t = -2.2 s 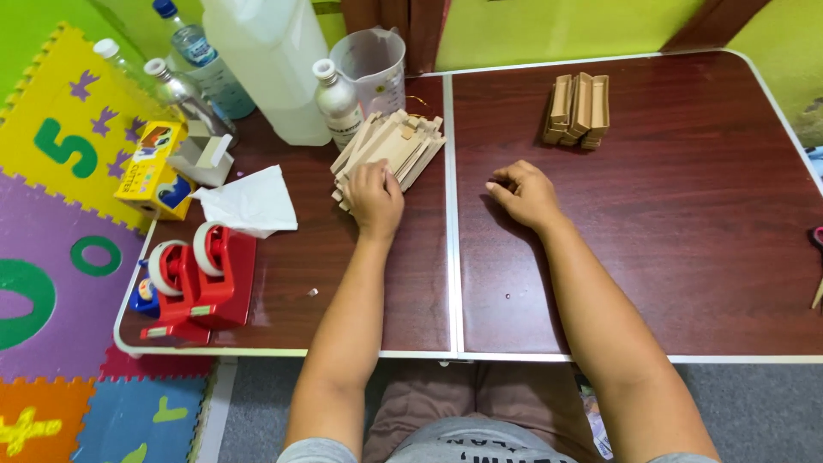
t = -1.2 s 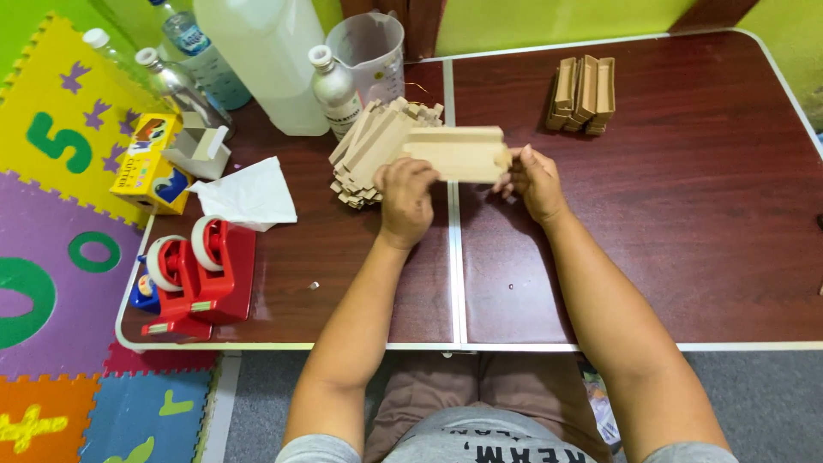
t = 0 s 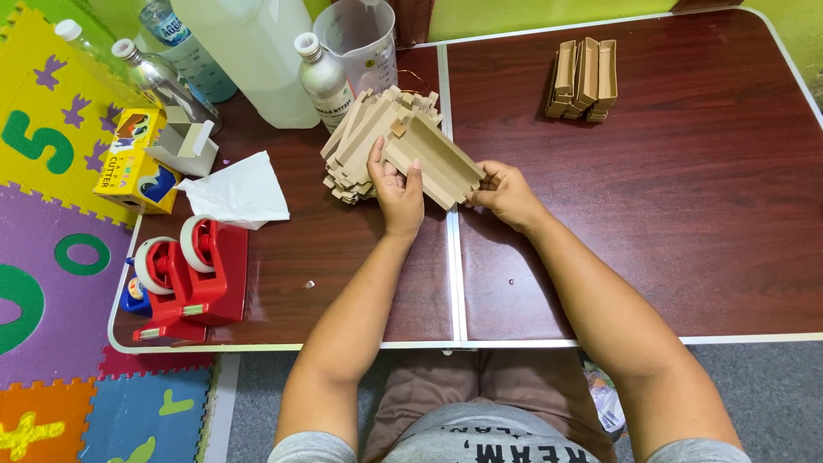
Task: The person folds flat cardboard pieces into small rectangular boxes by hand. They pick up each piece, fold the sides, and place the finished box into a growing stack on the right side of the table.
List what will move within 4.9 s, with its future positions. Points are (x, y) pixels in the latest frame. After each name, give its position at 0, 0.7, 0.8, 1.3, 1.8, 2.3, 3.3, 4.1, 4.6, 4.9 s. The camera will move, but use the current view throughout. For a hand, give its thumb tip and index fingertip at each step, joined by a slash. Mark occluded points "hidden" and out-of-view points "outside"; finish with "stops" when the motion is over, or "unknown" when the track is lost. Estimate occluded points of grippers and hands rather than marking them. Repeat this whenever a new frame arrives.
brown cardboard box piece: (433, 162) (436, 173) (435, 173) (440, 182) (453, 151) (444, 162) (455, 186) (436, 186) stops
left hand: (413, 163)/(374, 137) (398, 153)/(383, 138) (396, 153)/(386, 139) (385, 153)/(394, 160) (436, 165)/(441, 165) (432, 160)/(442, 160) (453, 169)/(450, 189) (421, 154)/(423, 164) (431, 169)/(433, 171) (420, 168)/(422, 172)
right hand: (469, 199)/(463, 174) (469, 199)/(463, 180) (468, 199)/(462, 179) (467, 193)/(465, 178) (478, 172)/(484, 144) (459, 189)/(455, 157) (461, 184)/(458, 172) (445, 199)/(436, 169) stops

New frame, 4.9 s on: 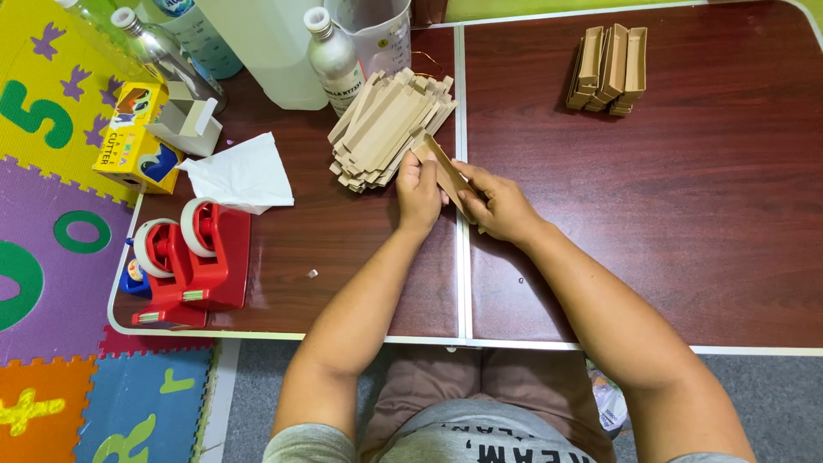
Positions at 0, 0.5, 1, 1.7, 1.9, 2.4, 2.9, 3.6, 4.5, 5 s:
left hand: (431, 158)/(434, 162) (429, 154)/(432, 155) (425, 151)/(420, 135) (427, 152)/(423, 142) (427, 154)/(422, 144) (433, 155)/(426, 146) (434, 155)/(427, 146) (446, 154)/(441, 144) (451, 150)/(446, 150) (436, 147)/(445, 139)
right hand: (462, 192)/(451, 160) (460, 197)/(450, 166) (466, 185)/(458, 162) (465, 190)/(454, 166) (465, 192)/(452, 167) (461, 189)/(452, 168) (466, 186)/(455, 170) (462, 185)/(450, 170) (462, 193)/(460, 176) (464, 198)/(461, 180)

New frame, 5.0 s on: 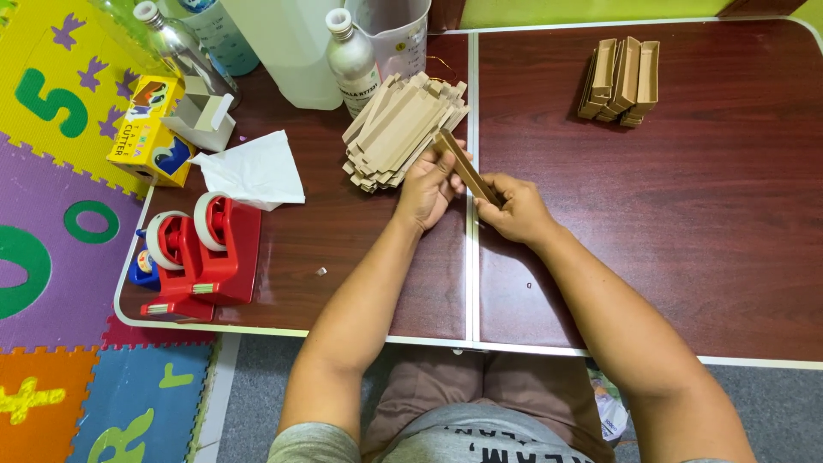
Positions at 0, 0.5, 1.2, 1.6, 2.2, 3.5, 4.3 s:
brown cardboard box piece: (468, 168) (443, 149) (452, 152) (450, 153) (455, 160) (487, 187) (487, 189)
left hand: (450, 151)/(459, 143) (427, 142)/(432, 135) (440, 146)/(447, 139) (439, 146)/(449, 140) (445, 148)/(461, 148) (487, 179)/(497, 179) (487, 175)/(498, 185)
right hand: (475, 202)/(473, 184) (487, 182)/(489, 172) (492, 181)/(500, 166) (486, 184)/(496, 165) (470, 200)/(476, 199) (508, 168)/(516, 154) (504, 169)/(536, 131)

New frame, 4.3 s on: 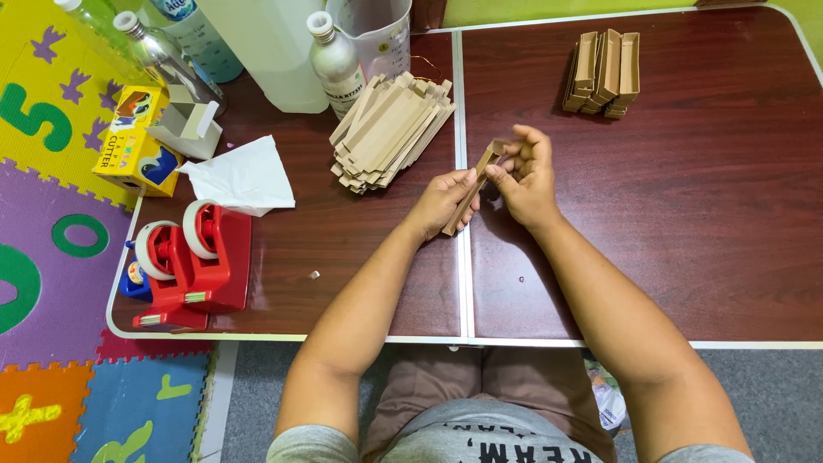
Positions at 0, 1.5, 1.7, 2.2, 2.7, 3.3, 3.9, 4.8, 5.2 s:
brown cardboard box piece: (475, 185) (479, 190) (478, 191) (479, 191) (472, 190) (455, 176) (435, 158) stops
left hand: (474, 172)/(485, 181) (481, 180)/(489, 194) (482, 179)/(490, 193) (483, 182)/(493, 190) (473, 168)/(484, 186) (447, 152)/(473, 160) (420, 148)/(437, 139) (425, 148)/(433, 133) (413, 145)/(405, 124)
right hand: (490, 165)/(520, 126) (503, 163)/(501, 158) (503, 165)/(500, 162) (503, 164)/(493, 160) (501, 162)/(507, 136) (491, 169)/(494, 145) (463, 204)/(460, 187) (464, 202)/(467, 195) (478, 193)/(481, 178)

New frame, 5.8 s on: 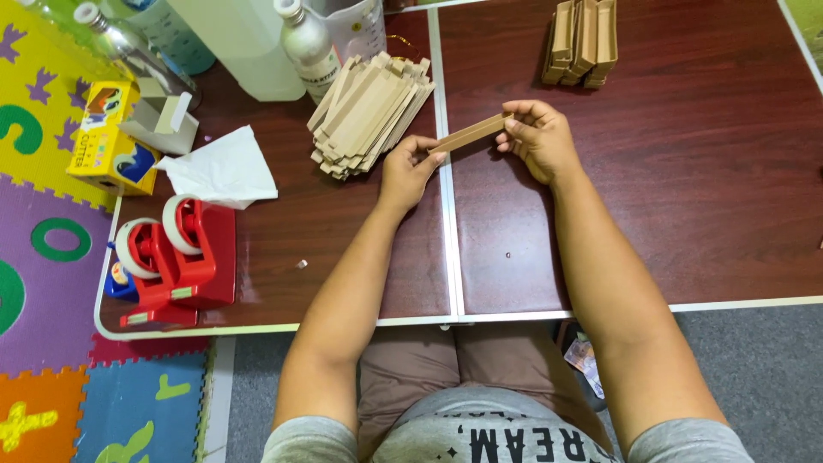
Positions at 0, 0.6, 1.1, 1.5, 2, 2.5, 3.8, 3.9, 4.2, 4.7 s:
brown cardboard box piece: (469, 134) (472, 130) (466, 128) (455, 131) (457, 131) (454, 127) (440, 126) (442, 127) (446, 127) (494, 72)
left hand: (443, 155)/(437, 142) (444, 153)/(437, 150) (434, 147)/(430, 139) (425, 139)/(406, 118) (425, 143)/(417, 123) (419, 139)/(411, 120) (404, 131)/(398, 109) (402, 129)/(395, 106) (402, 128)/(400, 107) (411, 133)/(392, 106)
right hand: (505, 122)/(506, 106) (506, 117)/(506, 101) (504, 124)/(505, 104) (494, 134)/(494, 114) (494, 132)/(496, 114) (493, 128)/(496, 111) (488, 134)/(491, 112) (486, 136)/(491, 113) (487, 138)/(490, 110) (525, 101)/(535, 84)

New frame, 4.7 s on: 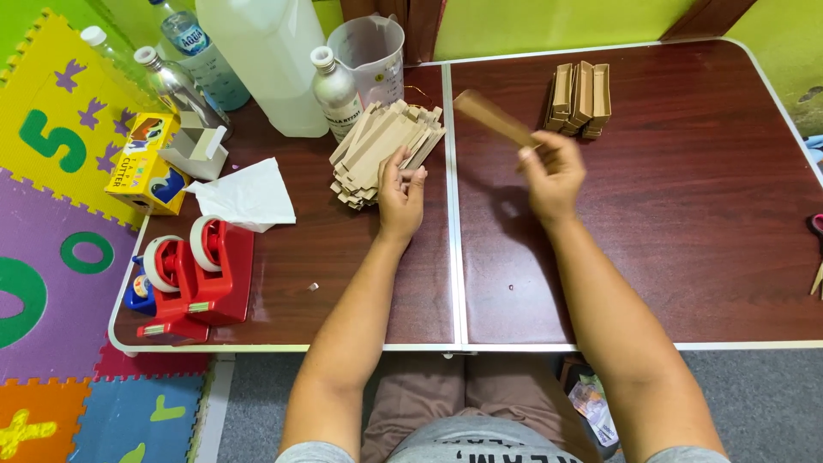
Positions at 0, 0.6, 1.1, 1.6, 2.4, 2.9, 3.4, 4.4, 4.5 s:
brown cardboard box piece: (496, 121) (593, 96) (576, 97) (575, 93) stops
brown cardboard box piece: (383, 147) (383, 147) (383, 147) (383, 147) (383, 147) (381, 144) (389, 135) (460, 182) (457, 186)
left hand: (420, 170)/(404, 146) (431, 176)/(437, 170) (402, 170)/(403, 167) (394, 177)/(385, 168) (386, 175)/(381, 170) (373, 171)/(376, 166) (373, 170)/(385, 159) (448, 180)/(457, 182) (450, 181)/(454, 184)
right hand: (524, 147)/(534, 133) (599, 126)/(620, 120) (571, 134)/(602, 109) (560, 136)/(579, 112) (556, 135)/(580, 113) (559, 135)/(600, 109) (518, 149)/(527, 133) (466, 185)/(466, 161) (463, 189)/(460, 164)

